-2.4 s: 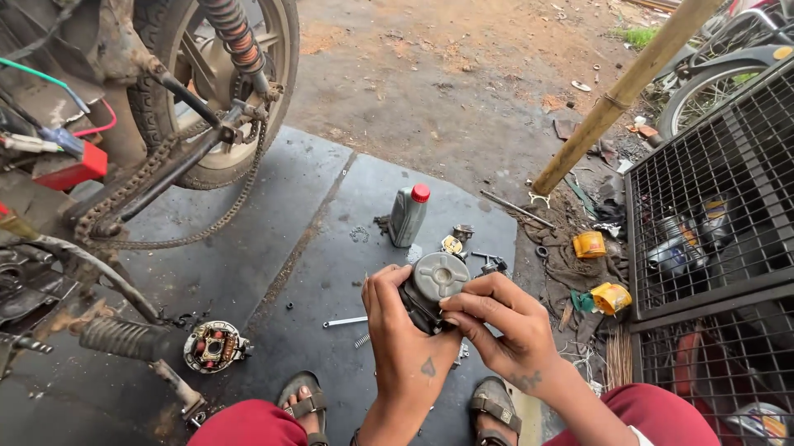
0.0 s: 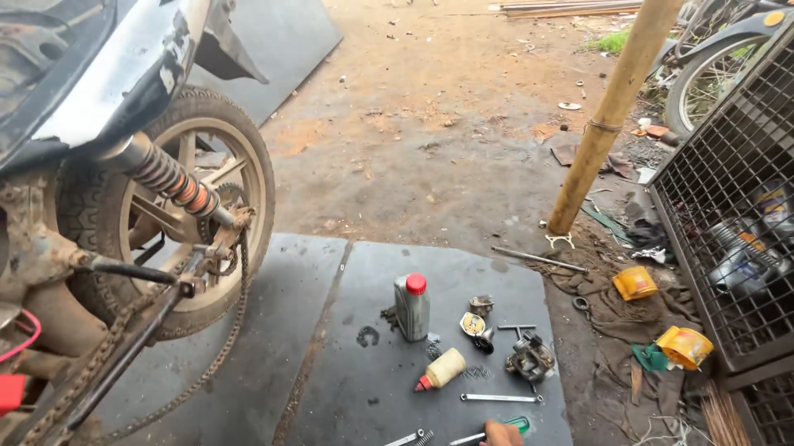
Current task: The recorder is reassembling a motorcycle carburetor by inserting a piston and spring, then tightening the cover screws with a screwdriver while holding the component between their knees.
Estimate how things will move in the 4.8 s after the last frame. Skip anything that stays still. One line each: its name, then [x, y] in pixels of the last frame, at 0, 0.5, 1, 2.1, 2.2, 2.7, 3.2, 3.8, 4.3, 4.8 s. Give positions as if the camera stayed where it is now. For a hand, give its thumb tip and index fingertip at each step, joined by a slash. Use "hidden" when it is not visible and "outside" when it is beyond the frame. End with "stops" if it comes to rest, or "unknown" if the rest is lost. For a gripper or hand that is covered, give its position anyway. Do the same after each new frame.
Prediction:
green-handled screwdriver: [499, 431] [490, 271] [539, 366] [607, 393] [597, 393] [593, 393] [593, 409] [529, 401] [484, 436] [542, 418]
left hand: [297, 445]/[295, 427] outside/[320, 429] outside outside outside outside outside outside outside outside
right hand: [486, 417]/[493, 431] [480, 277]/[479, 280] [535, 412]/[517, 345] [572, 438]/[562, 368] [569, 436]/[558, 367] [565, 437]/[552, 371] outside/[554, 384] outside/[488, 445] outside outside

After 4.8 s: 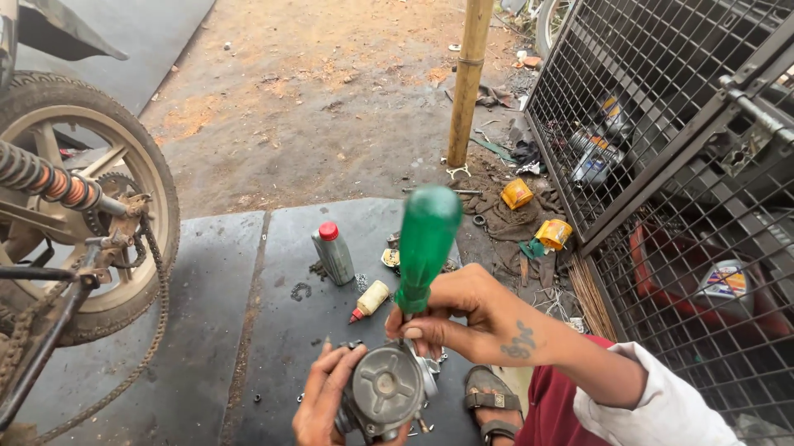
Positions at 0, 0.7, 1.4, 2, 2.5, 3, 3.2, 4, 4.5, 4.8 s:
grey metal carburetor with round cover: [386, 390] [384, 393] [380, 391] [383, 395] [386, 397] [370, 396] stops
green-handled screwdriver: [418, 275] [388, 269] [402, 281] [414, 283] [400, 259] [401, 304] [391, 309] [388, 339] [384, 339] [379, 350]
right hand: [407, 337]/[394, 332] [398, 331]/[372, 327] [396, 340]/[365, 331] [388, 353]/[381, 329] [391, 335]/[388, 313] [383, 373]/[378, 382] [376, 379]/[373, 387] [365, 421]/[373, 399] [373, 411]/[368, 408] [369, 432]/[371, 409]

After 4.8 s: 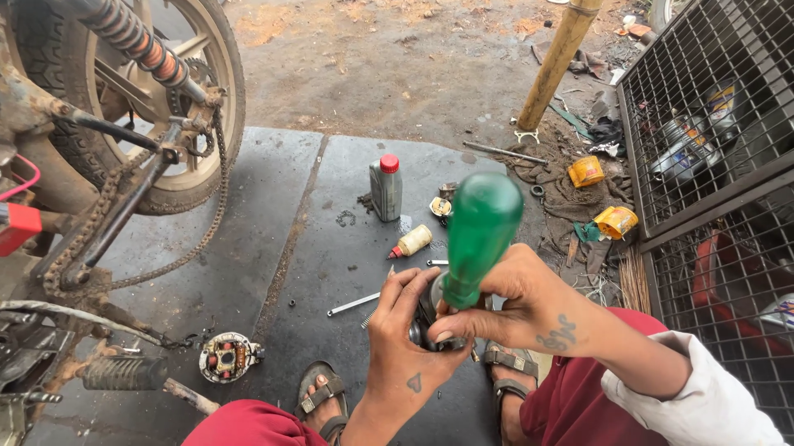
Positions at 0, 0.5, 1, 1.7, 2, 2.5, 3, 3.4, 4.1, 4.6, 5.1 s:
grey metal carburetor with round cover: [428, 316] [429, 317] [431, 318] [433, 318] [429, 306] [436, 306] [437, 315] [439, 319] [433, 328] [432, 334] [429, 355]
green-handled screwdriver: [468, 269] [461, 249] [468, 242] [473, 241] [509, 257] [470, 257] [473, 244] [439, 221] [465, 275] [482, 309] [472, 319]
left hand: [470, 332]/[437, 271] [471, 332]/[437, 267] [471, 326]/[438, 262] [474, 322]/[434, 262] [468, 321]/[428, 260] [474, 328]/[439, 265] [475, 327]/[439, 268] [477, 328]/[440, 264] [467, 341]/[425, 286] [455, 355]/[418, 301] [443, 386]/[417, 311]
right hand: [444, 339]/[448, 320] [455, 311]/[436, 316] [449, 315]/[436, 297] [460, 308]/[438, 292] [450, 320]/[445, 296] [452, 322]/[459, 303] [458, 308]/[447, 298] [449, 302]/[443, 292] [444, 343]/[451, 325] [441, 349]/[441, 343] [434, 362]/[437, 356]

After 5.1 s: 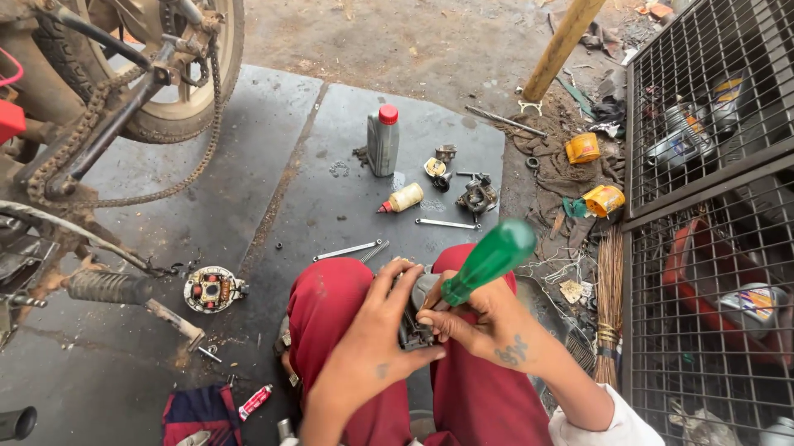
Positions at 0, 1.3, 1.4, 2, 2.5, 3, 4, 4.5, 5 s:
grey metal carburetor with round cover: [419, 312] [426, 315] [426, 312] [427, 313] [424, 312] [417, 305] [436, 328] hidden hidden
green-handled screwdriver: [466, 280] [499, 343] [495, 340] [515, 326] [509, 333] [525, 355] hidden hidden [503, 370]
left hand: [429, 343]/[411, 268] [435, 372]/[403, 273] [420, 354]/[394, 276] [416, 349]/[397, 280] [404, 340]/[391, 287] [386, 328]/[385, 280] [412, 334]/[394, 310] unknown
right hand: [425, 319]/[427, 313] [541, 391]/[537, 310] [544, 391]/[511, 317] [571, 359]/[555, 298] [601, 352]/[521, 326] [574, 386]/[533, 337] unknown

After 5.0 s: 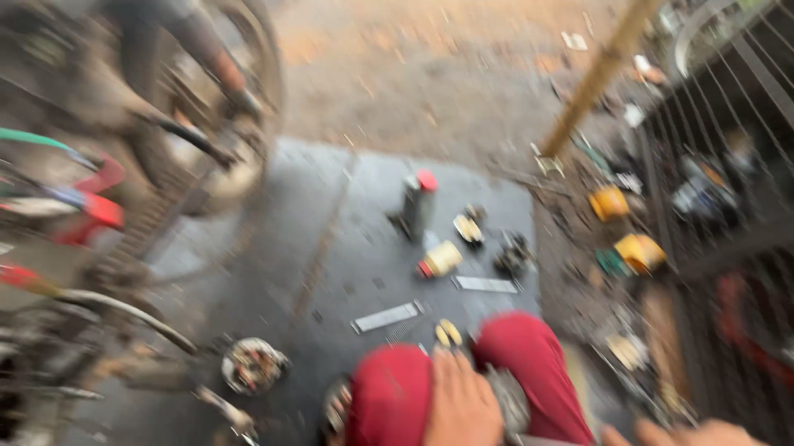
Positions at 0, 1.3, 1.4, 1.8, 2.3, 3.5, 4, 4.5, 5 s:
grey metal carburetor with round cover: hidden [511, 414] [510, 414] [509, 415] [511, 414] [504, 411] [507, 405] [506, 396] [483, 376]
green-handled screwdriver: [552, 441] outside outside [603, 442] [617, 435] outside [618, 442] outside outside
right hand: outside/[635, 427] outside outside outside/[621, 429] outside/[621, 437] outside outside/[635, 431] outside outside

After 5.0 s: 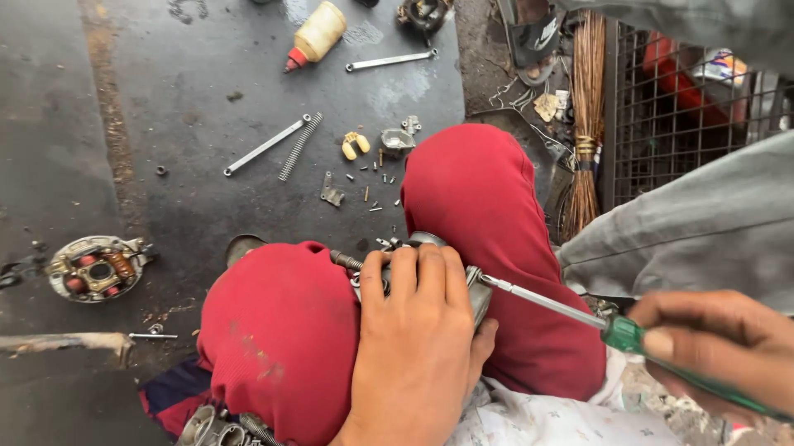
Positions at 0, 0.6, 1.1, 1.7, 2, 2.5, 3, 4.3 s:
grey metal carburetor with round cover: [440, 279] [435, 278] [450, 274] [454, 282] [467, 290] [471, 299] [477, 302] [468, 317]
green-handled screwdriver: [625, 336] [624, 356] [628, 376] [593, 361] [609, 336] [582, 345] [596, 339] [574, 321]
left hand: [490, 328]/[445, 255] [492, 330]/[452, 254] [501, 328]/[462, 248] [501, 330]/[467, 257] [514, 328]/[470, 258] [509, 328]/[465, 265] [512, 328]/[471, 263] [471, 362]/[461, 288]
right hand: [647, 351]/[639, 341] [640, 380]/[641, 337] [627, 408]/[636, 365] [611, 375]/[604, 371] [611, 368]/[613, 322] [598, 355]/[586, 353] [607, 362]/[617, 316] [631, 361]/[609, 307]

